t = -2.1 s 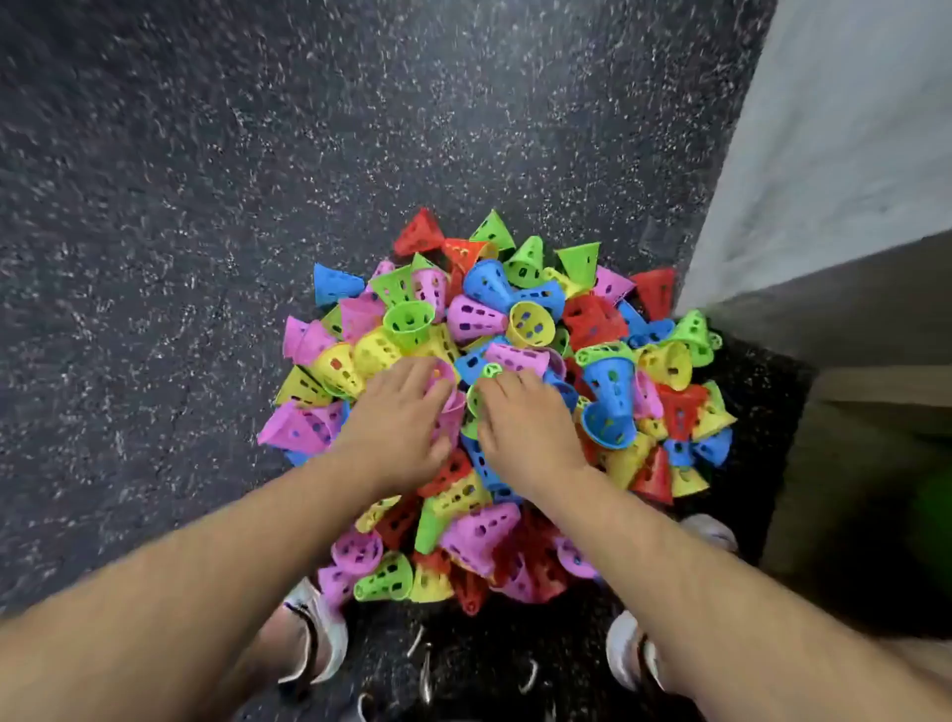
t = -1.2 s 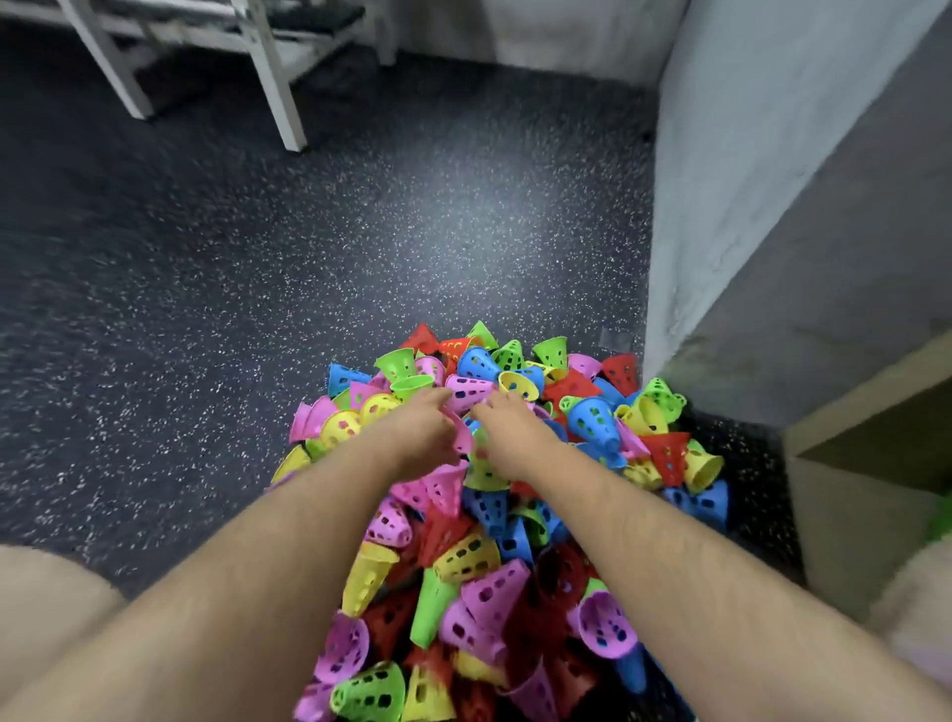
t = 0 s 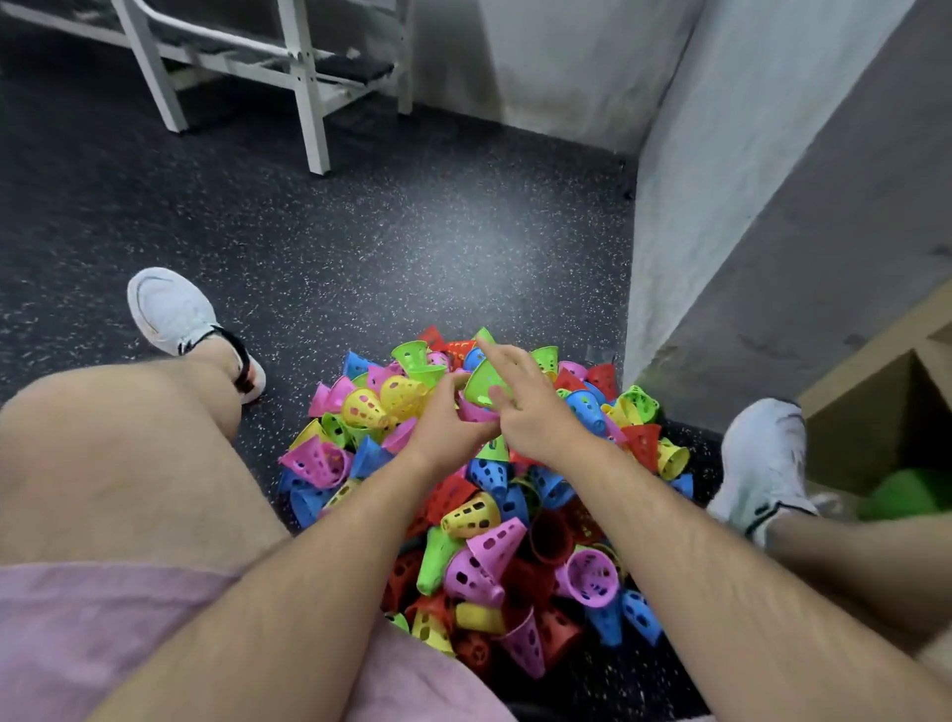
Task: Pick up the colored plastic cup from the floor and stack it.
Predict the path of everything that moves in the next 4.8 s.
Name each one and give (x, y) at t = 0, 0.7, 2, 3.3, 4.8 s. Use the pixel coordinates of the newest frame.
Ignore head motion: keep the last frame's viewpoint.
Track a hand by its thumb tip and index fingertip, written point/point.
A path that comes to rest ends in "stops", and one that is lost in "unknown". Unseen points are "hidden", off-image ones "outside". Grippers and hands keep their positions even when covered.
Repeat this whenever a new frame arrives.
stack of nested colored cups: (474, 408) (492, 432) (485, 458) (491, 467) (485, 434)
green plastic cup: (485, 383) (505, 425) hidden hidden hidden
red plastic cup: hidden hidden (493, 438) (494, 460) (482, 430)
pink plastic cup: (507, 403) (507, 403) (507, 403) (507, 403) (490, 415)
left hand: (511, 426)/(477, 387) (507, 457)/(491, 403) (508, 476)/(497, 437) (520, 478)/(487, 436) (513, 443)/(474, 399)
right hand: (491, 388)/(474, 342) (507, 440)/(494, 418) (496, 457)/(498, 431) (543, 431)/(549, 438) (520, 408)/(510, 402)

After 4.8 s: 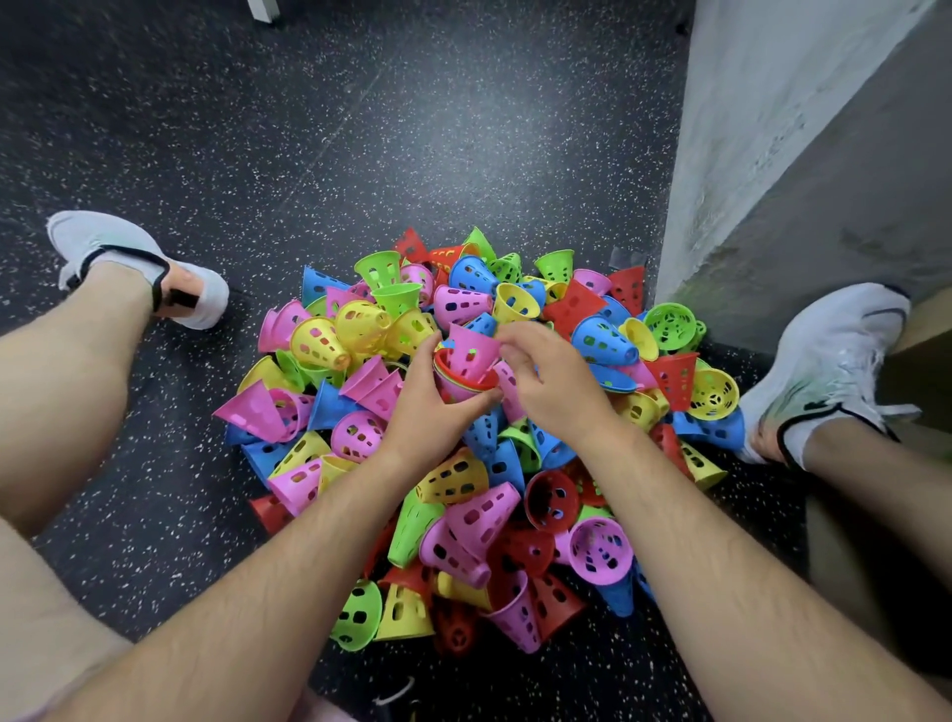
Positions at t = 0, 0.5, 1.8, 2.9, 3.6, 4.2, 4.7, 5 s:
stack of nested colored cups: (463, 383) (466, 382) (455, 388) (415, 409) (389, 409) (416, 416) (426, 408) (419, 408)
pink plastic cup: (472, 354) (470, 373) (455, 381) hidden hidden hidden hidden hidden
blue plastic cup: hidden (525, 338) (486, 338) (417, 397) hidden hidden hidden hidden
green plastic cup: hidden hidden hidden (436, 360) (390, 399) hidden hidden hidden
pink plastic cup: hidden hidden (513, 396) (513, 396) (416, 356) (423, 403) hidden hidden
blue plastic cup: hidden hidden (475, 426) (475, 426) (475, 426) (471, 414) (446, 391) (422, 398)
left hand: (499, 395)/(449, 334) (501, 402)/(456, 347) (490, 413)/(450, 354) (449, 431)/(411, 372) (425, 428)/(380, 372) (447, 446)/(405, 387) (459, 434)/(425, 381) (448, 437)/(413, 384)
right hand: (507, 348)/(496, 339) (510, 360)/(509, 359) (506, 324)/(500, 329) (459, 335)/(452, 330) (439, 353)/(432, 347) (478, 389)/(480, 383) (491, 358)/(480, 354) (446, 442)/(453, 445)

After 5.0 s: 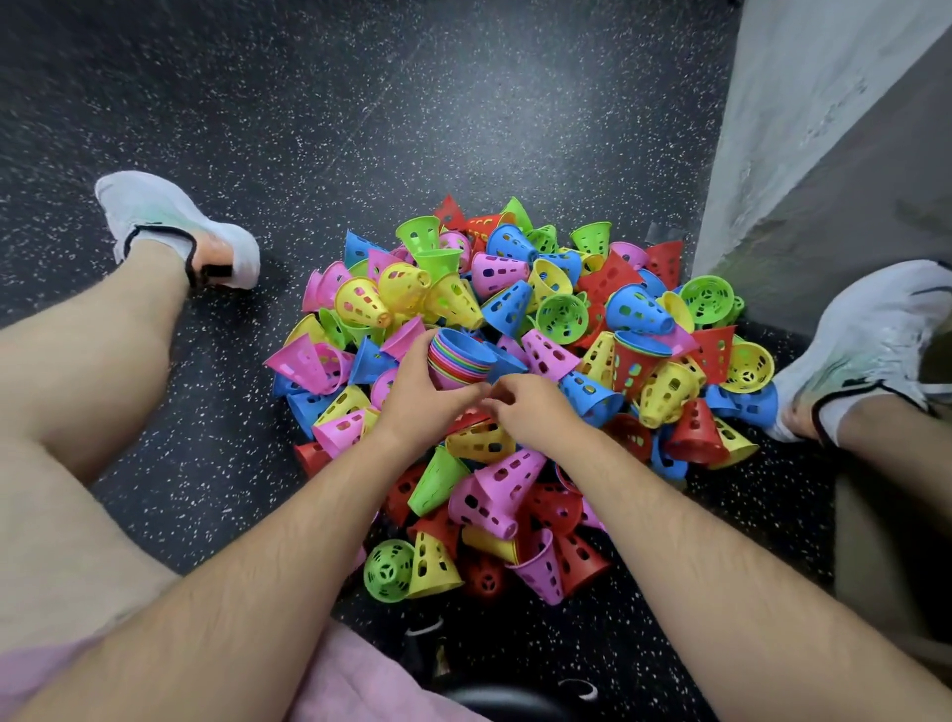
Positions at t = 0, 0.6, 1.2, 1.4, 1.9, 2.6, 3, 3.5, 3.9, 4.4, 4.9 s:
stack of nested colored cups: (460, 362) (448, 363) (469, 357) (474, 342) (488, 357) (489, 365) (483, 358) (399, 323) (397, 328) (428, 346) (453, 375)
red plastic cup: (473, 415) (462, 345) (471, 348) hidden hidden hidden hidden hidden hidden hidden hidden
blue plastic cup: (506, 363) (506, 363) (505, 306) (478, 331) (493, 350) (494, 358) (487, 351) hidden hidden hidden hidden
pink plastic cup: (549, 356) hidden hidden hidden (542, 347) (535, 352) (515, 307) (399, 311) (398, 318) (432, 340) hidden
yellow plastic cup: hidden hidden hidden hidden hidden hidden hidden (423, 294) (408, 276) (454, 323) (469, 363)
left hand: (486, 391)/(454, 339) (476, 392)/(446, 341) (490, 386)/(464, 335) (501, 373)/(473, 327) (520, 382)/(490, 333) (520, 390)/(490, 339) (515, 381)/(482, 336) (440, 339)/(398, 305) (432, 346)/(392, 310) (461, 375)/(427, 327) (483, 411)/(459, 362)
right hand: (481, 399)/(487, 402) (505, 307)/(495, 306) (538, 303)/(533, 298) (501, 333)/(494, 333) (536, 358)/(548, 324) (546, 361)/(565, 349) (544, 309)/(536, 293) (426, 262)/(421, 249) (427, 281)/(440, 260) (443, 329)/(451, 287) (471, 383)/(475, 374)

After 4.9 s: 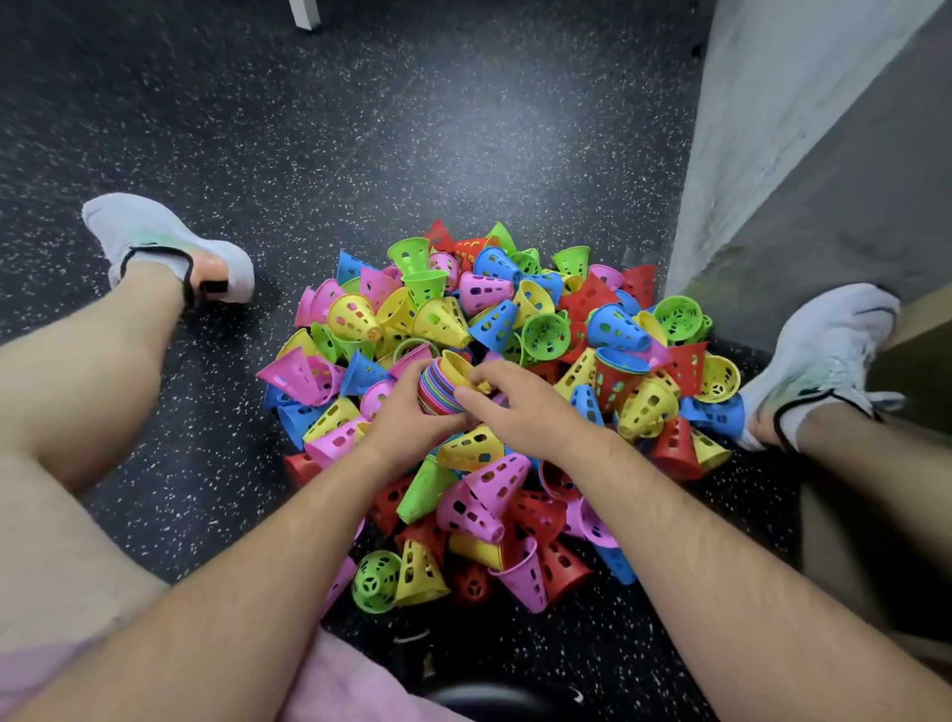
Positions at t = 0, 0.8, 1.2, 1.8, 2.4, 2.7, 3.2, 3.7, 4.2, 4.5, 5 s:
stack of nested colored cups: (443, 386) (436, 397) (436, 395) (354, 399) (306, 450) (304, 435) (307, 428) (238, 477) (236, 472) (259, 477) (276, 503)
yellow plastic cup: (458, 372) (441, 386) (441, 386) hidden hidden hidden hidden hidden hidden hidden hidden
yellow plastic cup: (472, 450) (473, 424) (484, 361) (361, 390) (310, 444) (305, 432) (304, 429) hidden hidden hidden hidden
yellow plastic cup: hidden hidden hidden (359, 477) (334, 536) (345, 501) (329, 398) (234, 476) (233, 471) hidden hidden
pink plastic cup: (330, 509) (330, 509) (330, 509) (330, 509) (330, 509) (330, 509) (330, 509) (250, 537) (279, 445) (230, 476) (257, 504)
pink plastic cup: (339, 582) (339, 582) (339, 582) (339, 582) (339, 582) (339, 582) (339, 582) (339, 582) (339, 582) (339, 582) (311, 597)
left hand: (471, 419)/(448, 373) (465, 424)/(431, 379) (461, 421)/(430, 374) (373, 449)/(341, 395) (329, 492)/(298, 433) (319, 479)/(293, 428) (324, 471)/(302, 415) (237, 528)/(228, 459) (239, 522)/(223, 458) (266, 530)/(257, 464) (264, 560)/(268, 485)
right hand: (460, 391)/(464, 383) (467, 442)/(479, 402) (517, 355)/(497, 331) (394, 414)/(391, 405) (325, 545)/(342, 515) (362, 484)/(360, 479) (359, 381)/(363, 380) (290, 544)/(278, 537) (325, 439)/(330, 435) (261, 493)/(257, 474) (330, 613)/(304, 622)

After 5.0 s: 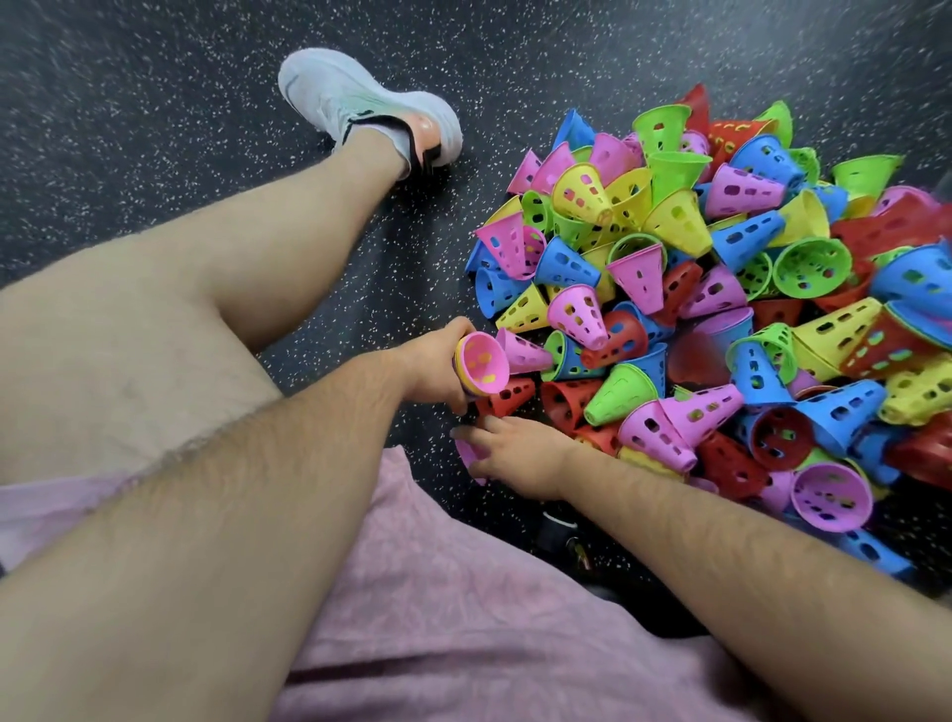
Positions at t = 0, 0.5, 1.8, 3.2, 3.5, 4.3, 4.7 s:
stack of nested colored cups: (479, 365) (510, 334) (539, 416) (551, 444) (570, 455) (577, 476) (574, 479)
pink plastic cup: (482, 362) (508, 331) hidden hidden hidden hidden hidden
pink plastic cup: (472, 453) (562, 320) (541, 397) hidden hidden hidden hidden
green plastic cup: (540, 464) (540, 464) (647, 387) (555, 427) (570, 438) hidden hidden
yellow plastic cup: (581, 475) (581, 475) (581, 475) (631, 453) (602, 452) (580, 461) (577, 464)
red plastic cup: (626, 501) (626, 501) (626, 501) (626, 501) (626, 501) (604, 517) (589, 526)
left hand: (462, 412)/(473, 346) (510, 379)/(510, 318) (533, 463)/(543, 397) (543, 495)/(543, 426) (561, 506)/(565, 437) (560, 526)/(566, 454) (558, 530)/(564, 458)
right hand: (503, 475)/(480, 474) (583, 335)/(584, 327) (652, 410)/(701, 352) (667, 462)/(669, 446) (634, 452)/(628, 436) (614, 568)/(631, 512) (589, 555)/(602, 495)

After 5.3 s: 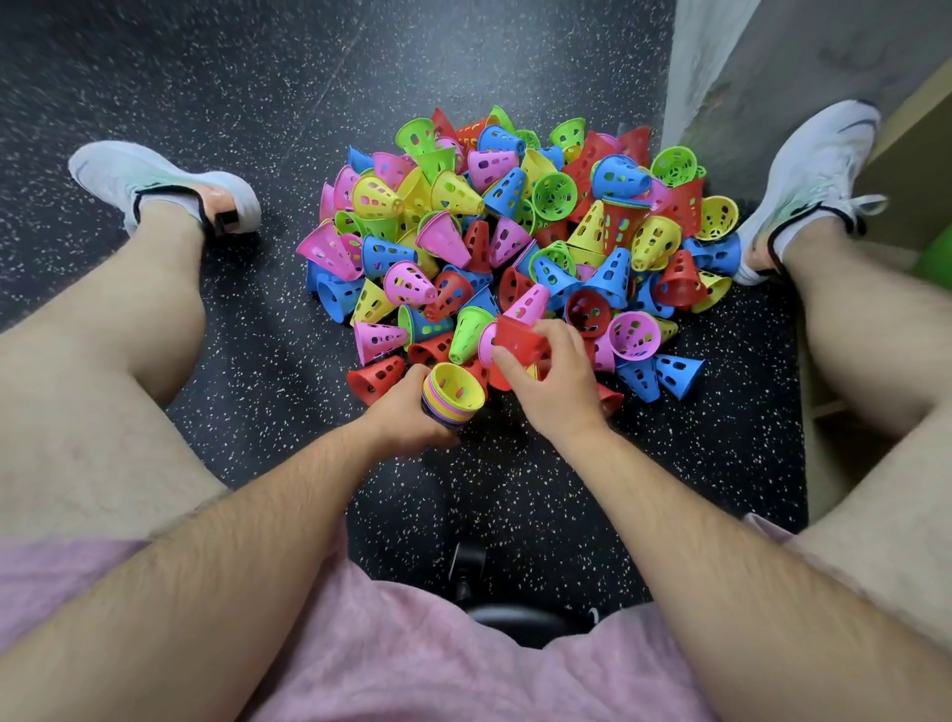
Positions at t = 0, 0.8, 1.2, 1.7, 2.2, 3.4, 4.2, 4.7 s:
stack of nested colored cups: (452, 395) (473, 358) (474, 358) (486, 362) (509, 394) (503, 396) (518, 404) (528, 410)
red plastic cup: (518, 350) (476, 349) (476, 349) hidden hidden hidden hidden hidden
pink plastic cup: (527, 307) (522, 311) (533, 276) (490, 352) (514, 385) hidden hidden hidden
pink plastic cup: (555, 400) (555, 400) (555, 400) (555, 400) (557, 385) (509, 386) hidden hidden
red plastic cup: (608, 399) (608, 399) (608, 399) (608, 399) (608, 399) (608, 399) (608, 399) (582, 395)
left hand: (457, 442)/(441, 389) (494, 393)/(468, 343) (495, 391)/(471, 340) (506, 399)/(484, 341) (523, 434)/(506, 372) (519, 435)/(500, 379) (529, 449)/(509, 394) (538, 456)/(521, 397)
right hand: (498, 352)/(526, 338) (510, 339)/(506, 331) (507, 305)/(549, 276) (542, 335)/(543, 338) (548, 385)/(555, 366) (548, 365)/(552, 367) (625, 381)/(620, 372) (589, 399)/(597, 419)

